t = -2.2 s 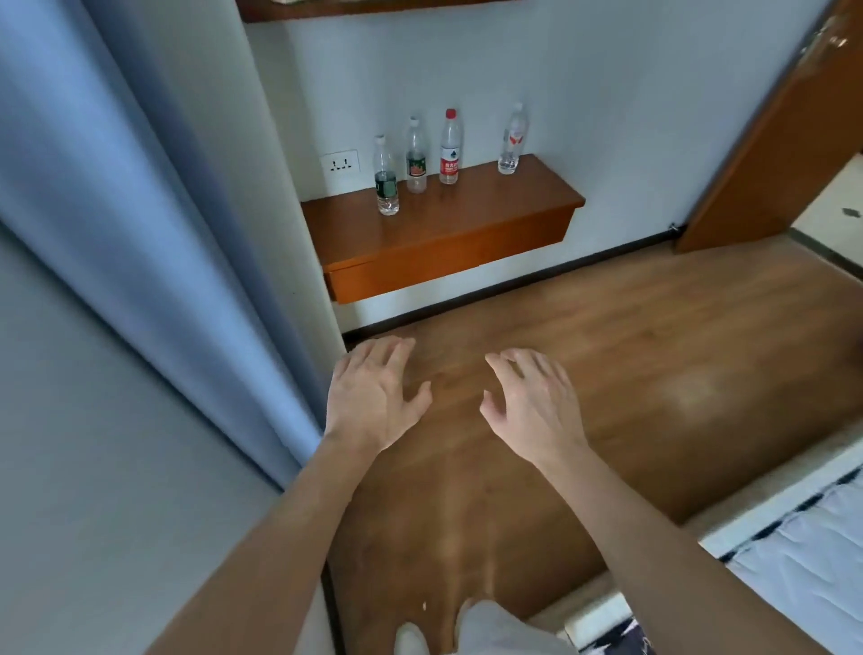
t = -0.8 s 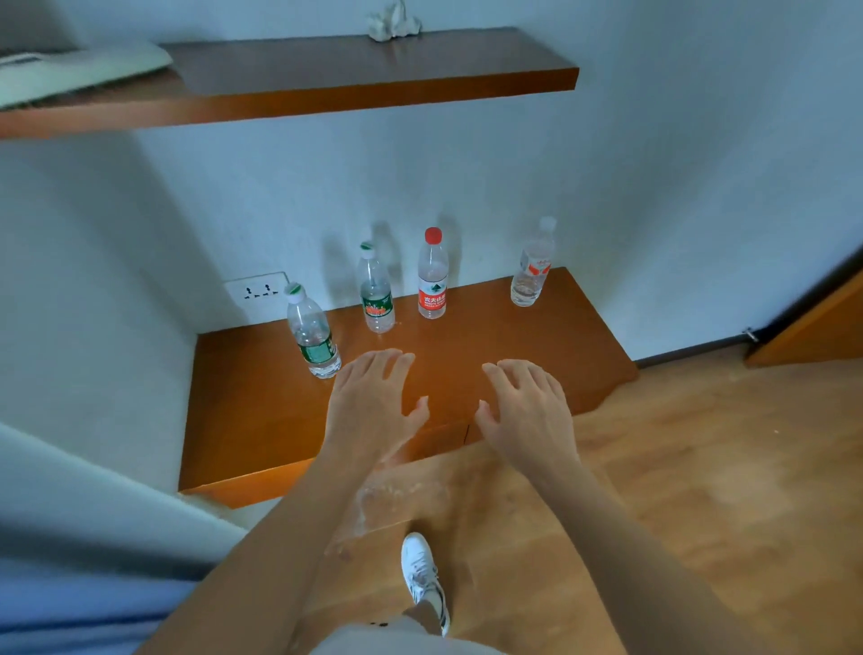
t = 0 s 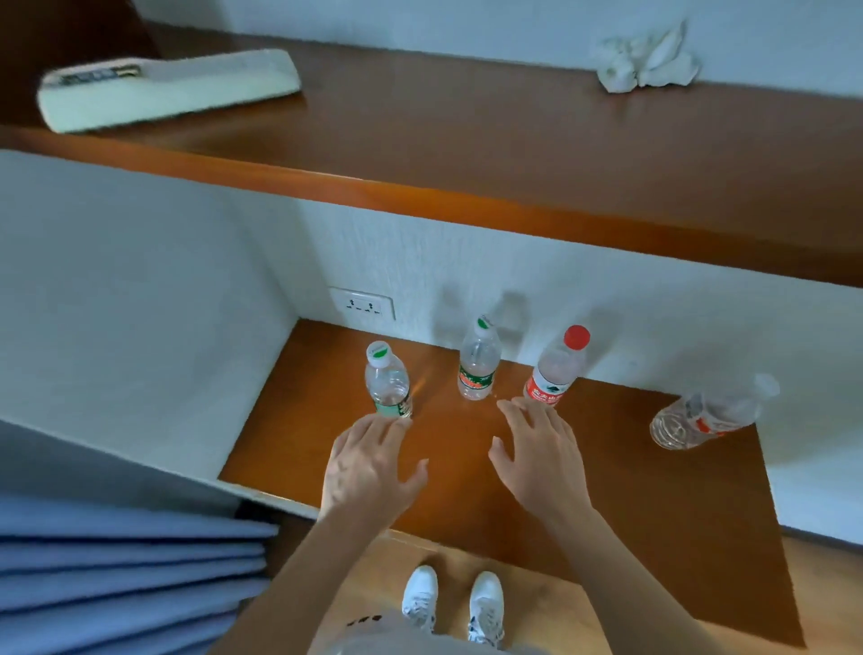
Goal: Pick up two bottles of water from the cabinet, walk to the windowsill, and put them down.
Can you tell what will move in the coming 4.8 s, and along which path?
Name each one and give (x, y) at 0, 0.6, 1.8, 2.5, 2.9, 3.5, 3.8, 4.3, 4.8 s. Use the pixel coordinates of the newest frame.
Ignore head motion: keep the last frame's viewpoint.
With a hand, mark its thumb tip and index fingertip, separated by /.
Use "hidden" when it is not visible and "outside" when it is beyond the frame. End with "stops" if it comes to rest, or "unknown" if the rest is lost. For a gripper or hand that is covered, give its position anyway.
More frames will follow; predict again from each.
green-label water bottle: (388, 382) (388, 382) (344, 359) outside outside hidden hidden hidden hidden
water bottle with green and orange label: (479, 361) (479, 361) (466, 335) (253, 497) outside hidden hidden hidden hidden
left hand: (429, 466)/(409, 429) (406, 409)/(359, 366) (379, 348)/(350, 327) (158, 625)/(71, 630) outside unknown
right hand: (490, 444)/(502, 407) (450, 382)/(497, 339) (427, 342)/(462, 303) (217, 558)/(217, 479) outside unknown

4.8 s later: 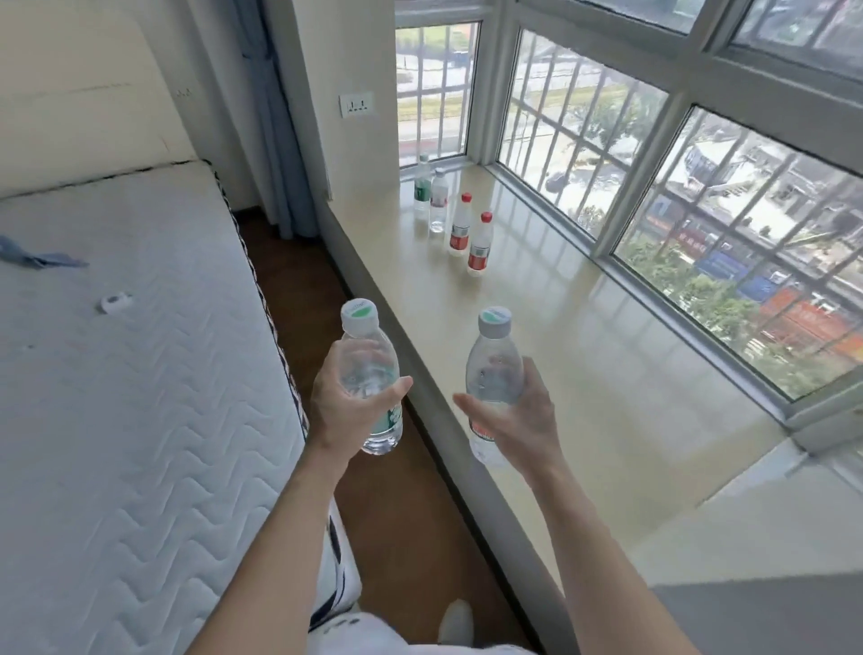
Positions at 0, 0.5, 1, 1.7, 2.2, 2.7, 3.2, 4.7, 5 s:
green-label water bottle: (369, 378) (328, 288) (263, 167) (255, 99) (303, 74) (354, 89) (383, 137) (396, 203) (398, 204)
water bottle with green and orange label: (494, 384) (426, 288) (333, 173) (312, 111) (344, 73) (379, 75) (397, 128) (410, 205) (409, 202)
left hand: (410, 384)/(379, 354) (362, 296)/(328, 277) (295, 188)/(268, 163) (279, 114)/(263, 107) (322, 90)/(313, 79) (365, 101)/(364, 93) (386, 146)/(390, 142) (390, 213)/(398, 207) (390, 214)/(397, 210)
right hand: (453, 399)/(491, 379) (399, 306)/(426, 289) (316, 191)/(341, 180) (299, 127)/(317, 119) (336, 94)/(351, 90) (376, 104)/(395, 106) (392, 160)/(413, 163) (399, 228)/(414, 232) (398, 227)/(414, 227)

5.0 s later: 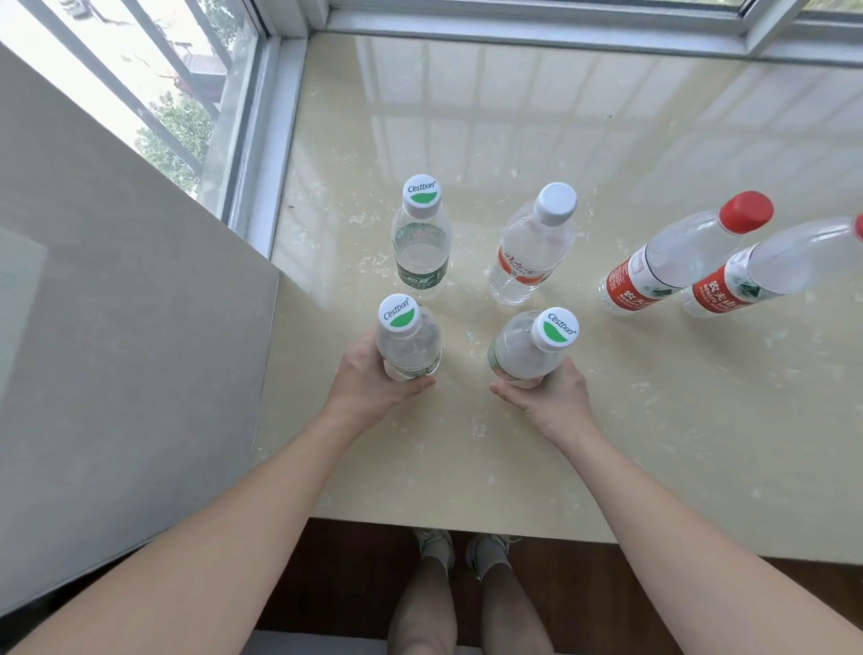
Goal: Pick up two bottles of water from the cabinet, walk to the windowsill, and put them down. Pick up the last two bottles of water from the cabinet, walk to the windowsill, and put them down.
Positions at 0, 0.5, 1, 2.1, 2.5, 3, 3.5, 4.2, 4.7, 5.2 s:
water bottle with green and orange label: (529, 347) (554, 350) (554, 350) (554, 350) hidden hidden hidden hidden hidden hidden
left hand: (432, 383)/(410, 347) (341, 374)/(330, 318) (489, 126)/outside unknown
right hand: (493, 389)/(520, 349) (598, 384)/(580, 322) outside unknown

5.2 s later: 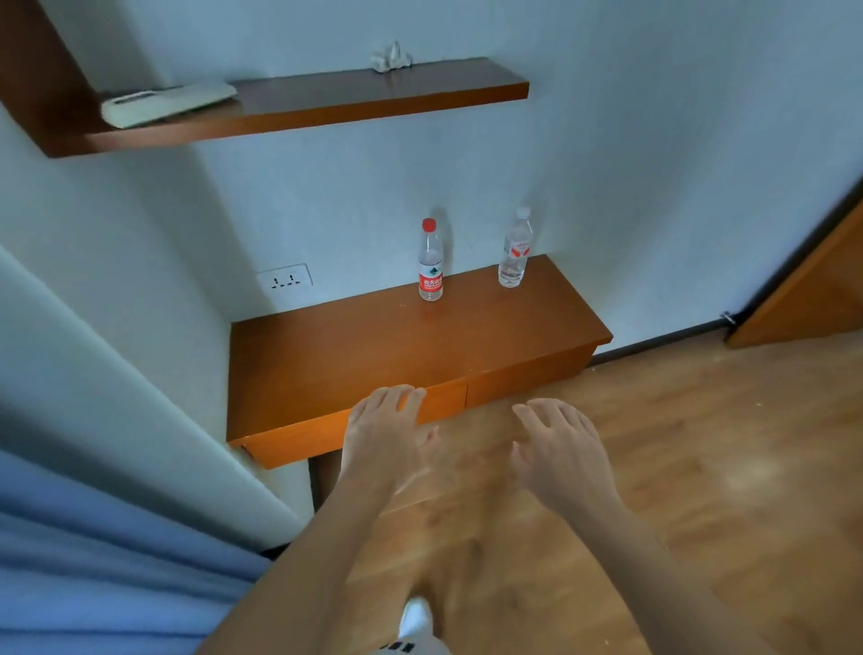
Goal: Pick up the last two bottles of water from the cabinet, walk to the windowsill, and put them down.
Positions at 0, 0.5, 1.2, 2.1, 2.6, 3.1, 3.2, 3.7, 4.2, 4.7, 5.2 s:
red-capped water bottle: (430, 262) (430, 262) (430, 262) (437, 262) (446, 237) (405, 268) (399, 288) (451, 496) outside hidden hidden
white-capped water bottle with red label: (515, 250) (515, 250) (515, 250) (517, 244) (513, 212) (450, 244) (437, 254) (413, 403) outside outside hidden
left hand: (437, 427)/(421, 394) (477, 301)/(461, 283) (444, 278)/(418, 269) (455, 247)/(427, 254) (467, 220)/(439, 224) (425, 244)/(390, 248) (416, 260)/(379, 268) (448, 445)/(426, 486) outside unknown
right hand: (512, 454)/(516, 420) (526, 317)/(531, 296) (529, 262)/(536, 244) (502, 251)/(513, 234) (495, 216)/(514, 193) (440, 255)/(441, 230) (432, 267)/(426, 238) (438, 432)/(392, 398) outside outside unknown

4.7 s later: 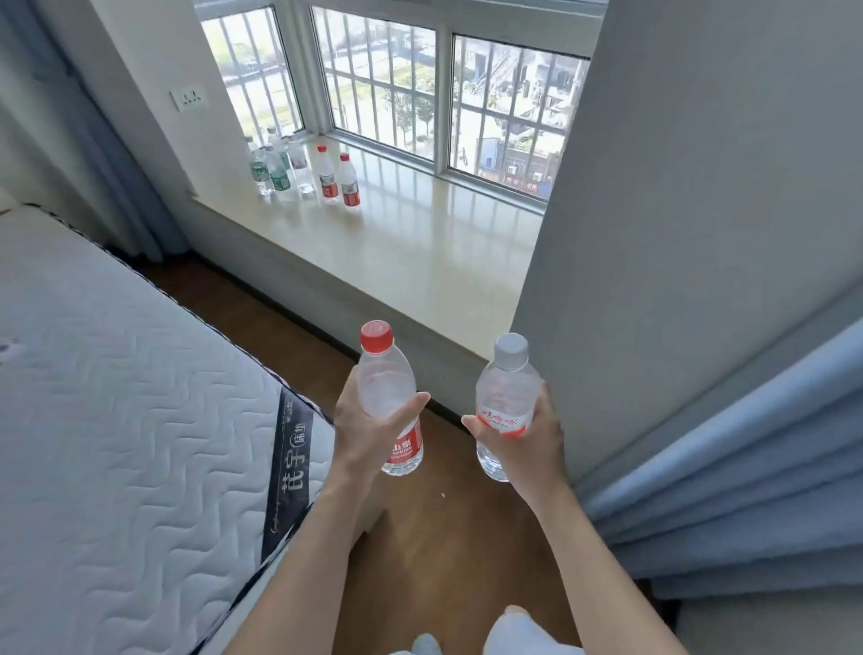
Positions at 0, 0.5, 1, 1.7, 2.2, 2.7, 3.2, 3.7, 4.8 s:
red-capped water bottle: (390, 398) (372, 275) (329, 217) (194, 154) (179, 130) (203, 91) (247, 87) (260, 96) (305, 174)
white-capped water bottle with red label: (504, 406) (443, 272) (384, 213) (252, 144) (228, 121) (244, 95) (278, 101) (290, 119) (333, 195)
left hand: (429, 399)/(391, 366) (399, 276)/(367, 256) (348, 220)/(319, 202) (220, 157)/(191, 148) (203, 138)/(177, 122) (223, 101)/(207, 88) (262, 94)/(261, 89) (270, 103)/(277, 103) (308, 189)/(313, 178)
right hand: (466, 422)/(510, 381) (420, 293)/(444, 261) (372, 236)/(382, 211) (238, 162)/(251, 144) (217, 136)/(229, 121) (230, 103)/(248, 98) (266, 110)/(281, 103) (275, 126)/(295, 124) (316, 194)/(339, 203)

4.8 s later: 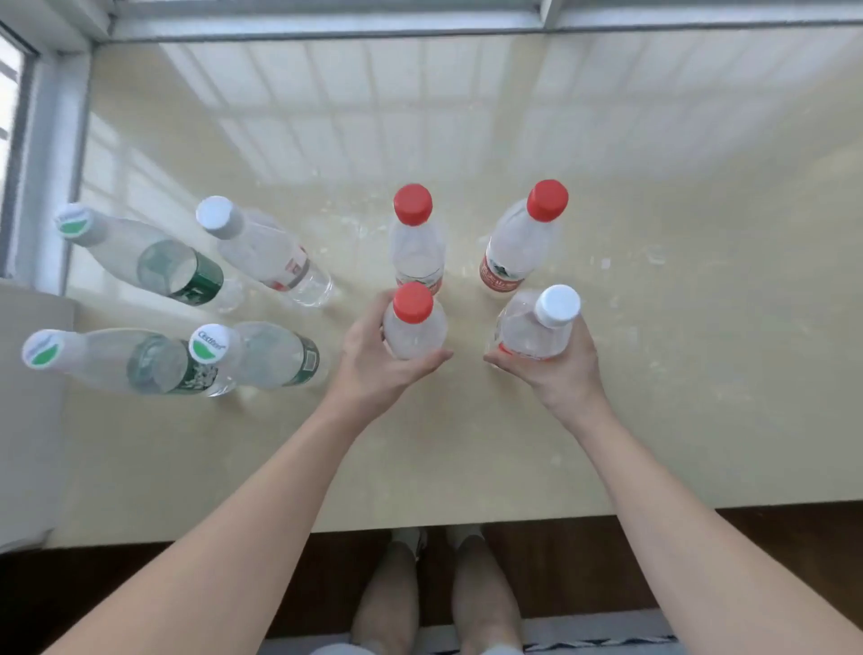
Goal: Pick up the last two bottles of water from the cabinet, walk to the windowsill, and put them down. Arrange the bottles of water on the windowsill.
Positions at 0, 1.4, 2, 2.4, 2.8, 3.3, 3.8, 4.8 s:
red-capped water bottle: (414, 325) (412, 335) (415, 340) stops
left hand: (447, 358)/(422, 307) (444, 380)/(417, 340) (437, 374)/(401, 320) (435, 372)/(406, 320) (433, 389)/(395, 321) (253, 495)/(219, 441) (149, 414)/(92, 337) (144, 400)/(124, 339)
right hand: (481, 354)/(525, 317) (496, 386)/(510, 340) (504, 382)/(524, 318) (514, 381)/(522, 322) (514, 386)/(529, 317) (390, 497)/(412, 437) (234, 402)/(278, 310) (233, 396)/(275, 322)

